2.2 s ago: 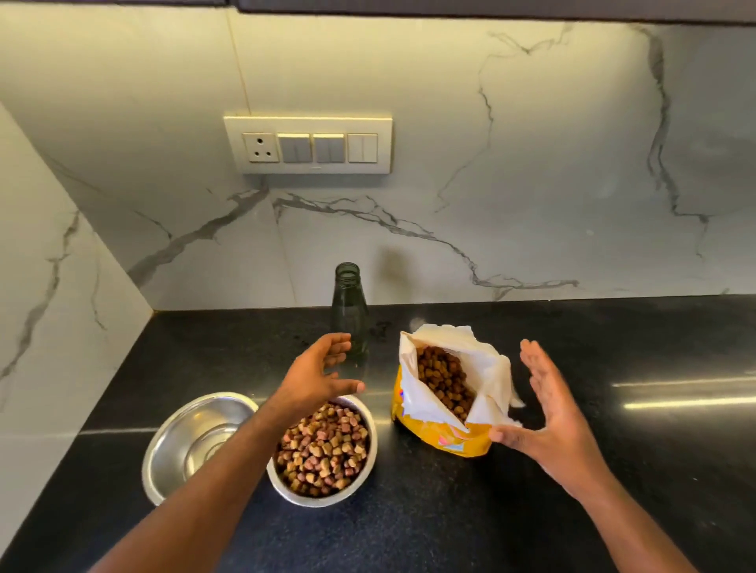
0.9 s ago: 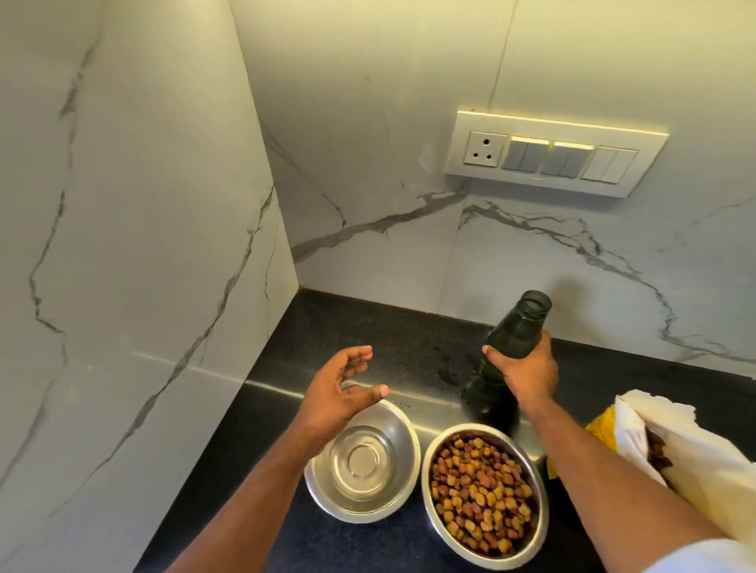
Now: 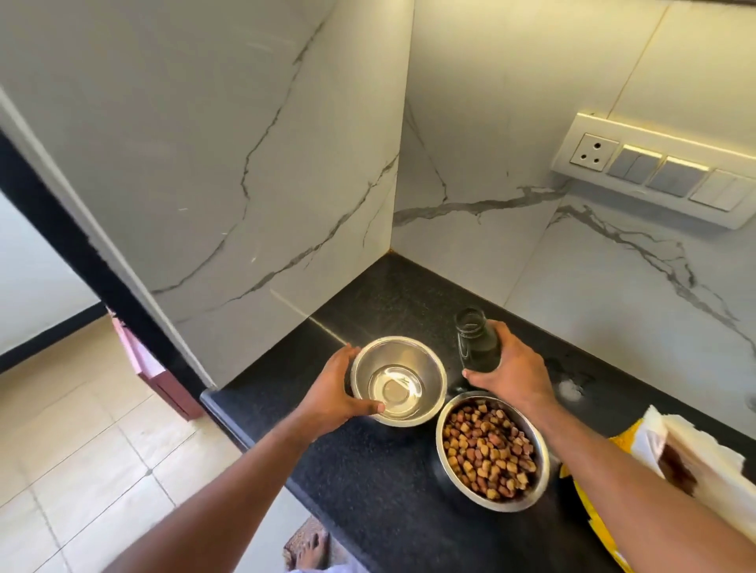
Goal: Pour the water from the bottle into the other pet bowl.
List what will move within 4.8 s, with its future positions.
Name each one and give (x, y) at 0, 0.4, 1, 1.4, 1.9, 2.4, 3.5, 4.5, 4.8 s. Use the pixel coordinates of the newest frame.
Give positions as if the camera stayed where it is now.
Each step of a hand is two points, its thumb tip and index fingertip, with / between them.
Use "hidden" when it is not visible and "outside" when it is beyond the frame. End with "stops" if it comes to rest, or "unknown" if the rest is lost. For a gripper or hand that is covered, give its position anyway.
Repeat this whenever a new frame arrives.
dark green bottle: (478, 345) (472, 356) (474, 359) (471, 358) (469, 358) (472, 356) (475, 355) (481, 351) (481, 352)
left hand: (388, 410)/(361, 351) (387, 417)/(363, 356) (386, 418)/(379, 362) (385, 419)/(376, 362) (386, 420)/(372, 356) (383, 420)/(370, 358) (386, 417)/(369, 358) (379, 414)/(363, 360) (379, 416)/(361, 359)
right hand: (458, 377)/(481, 326) (466, 388)/(471, 331) (475, 383)/(469, 325) (478, 384)/(466, 325) (478, 385)/(464, 324) (483, 384)/(466, 324) (487, 382)/(470, 323) (495, 380)/(476, 321) (495, 382)/(477, 323)

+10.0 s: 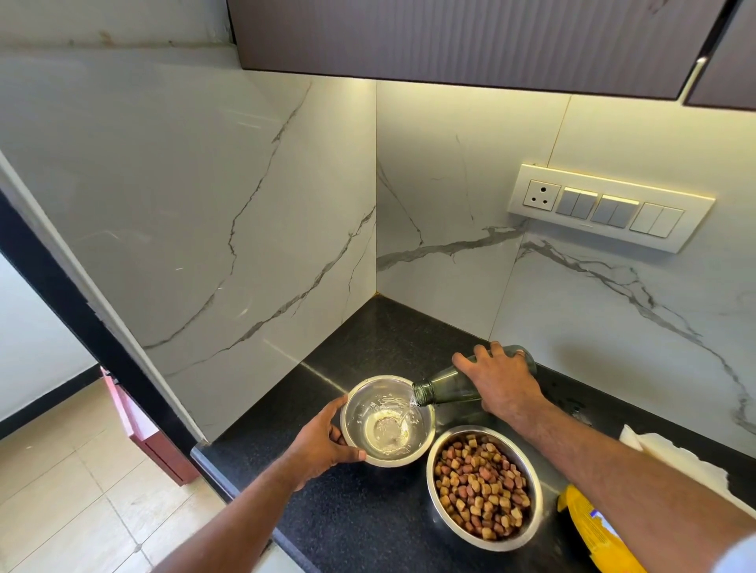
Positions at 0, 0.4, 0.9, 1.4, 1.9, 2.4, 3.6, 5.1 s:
dark green bottle: (467, 380) (466, 379) (464, 380) (466, 377) (468, 376) (466, 375) (469, 373) (489, 375)
steel water bowl: (387, 421) (387, 421) (388, 420) (386, 421) (387, 421) (387, 420) (387, 421) (401, 398)
left hand: (365, 458)/(345, 401) (364, 457)/(344, 401) (365, 458)/(343, 400) (366, 459)/(345, 400) (365, 457)/(345, 401) (366, 459)/(345, 402) (366, 458)/(345, 403) (382, 386)/(373, 368)
right hand: (479, 407)/(457, 353) (477, 407)/(456, 353) (475, 404)/(455, 351) (476, 402)/(456, 350) (476, 401)/(457, 348) (476, 399)/(457, 348) (484, 396)/(461, 345) (480, 405)/(496, 351)

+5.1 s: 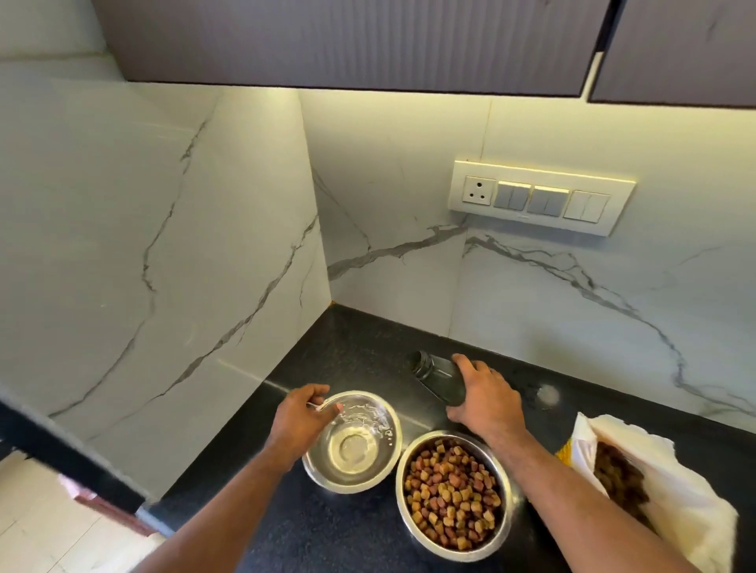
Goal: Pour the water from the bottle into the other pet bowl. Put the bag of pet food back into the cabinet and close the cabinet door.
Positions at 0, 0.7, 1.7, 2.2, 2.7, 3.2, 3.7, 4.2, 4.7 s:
dark green bottle: (446, 379) (487, 360) stops
brown cabinet door labeled WS 19: (352, 45) (352, 45) (352, 45) outside hidden hidden hidden outside outside
left hand: (340, 407)/(329, 389) (424, 345)/(421, 334) (421, 322)/(417, 303) (364, 231)/(345, 194) (151, 137)/outside unknown
right hand: (441, 411)/(452, 353) (458, 371)/(494, 346) (458, 300)/(518, 257) (475, 60)/(502, 58) (345, 51)/(409, 90) unknown

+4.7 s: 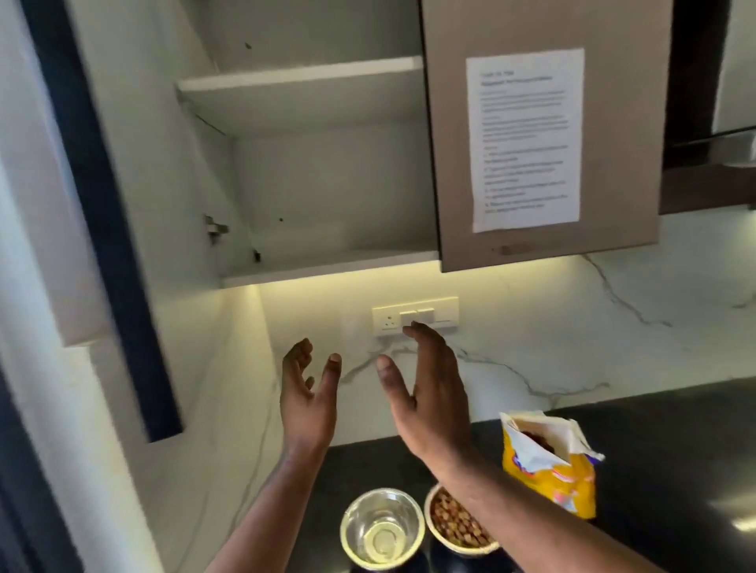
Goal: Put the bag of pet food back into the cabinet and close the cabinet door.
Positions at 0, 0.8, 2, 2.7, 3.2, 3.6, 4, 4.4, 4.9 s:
yellow pet food bag: (549, 463) (544, 453) (474, 387) (379, 256) (364, 202) (360, 202) (355, 201) (350, 197) (341, 183)
left hand: (333, 354)/(306, 340) (525, 491)/(505, 448) (459, 417)/(451, 386) (354, 268)/(341, 253) (343, 219)/(333, 222) (330, 224)/(335, 229) (342, 203)/(348, 231) (328, 193)/(313, 182) (316, 223)/(285, 188)
right hand: (386, 359)/(404, 324) (565, 480)/(608, 454) (493, 422)/(495, 398) (389, 283)/(394, 254) (362, 220)/(383, 196) (344, 232)/(376, 200) (342, 234)/(374, 206) (339, 225)/(363, 191) (334, 183)/(369, 127)

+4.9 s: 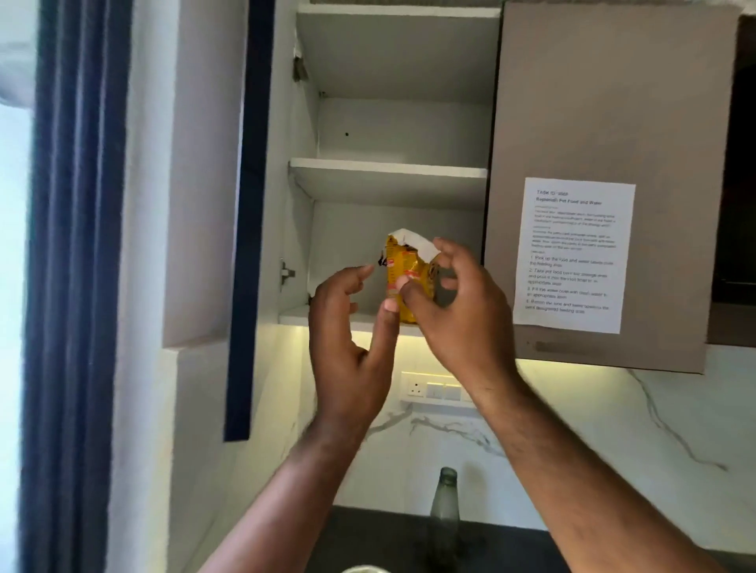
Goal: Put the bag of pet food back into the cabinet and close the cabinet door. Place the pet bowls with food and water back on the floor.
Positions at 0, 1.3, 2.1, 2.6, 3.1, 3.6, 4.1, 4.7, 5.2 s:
brown cabinet door labeled WS 19: (260, 207) (383, 189) (367, 233) (369, 310) hidden hidden hidden hidden hidden
left hand: (385, 303)/(368, 272) (409, 338)/(397, 301) (407, 337)/(402, 315) (391, 452)/(392, 432) outside outside outside outside outside
right hand: (404, 274)/(438, 237) (462, 327)/(471, 284) (452, 326)/(466, 286) (429, 445)/(455, 405) outside outside outside outside outside

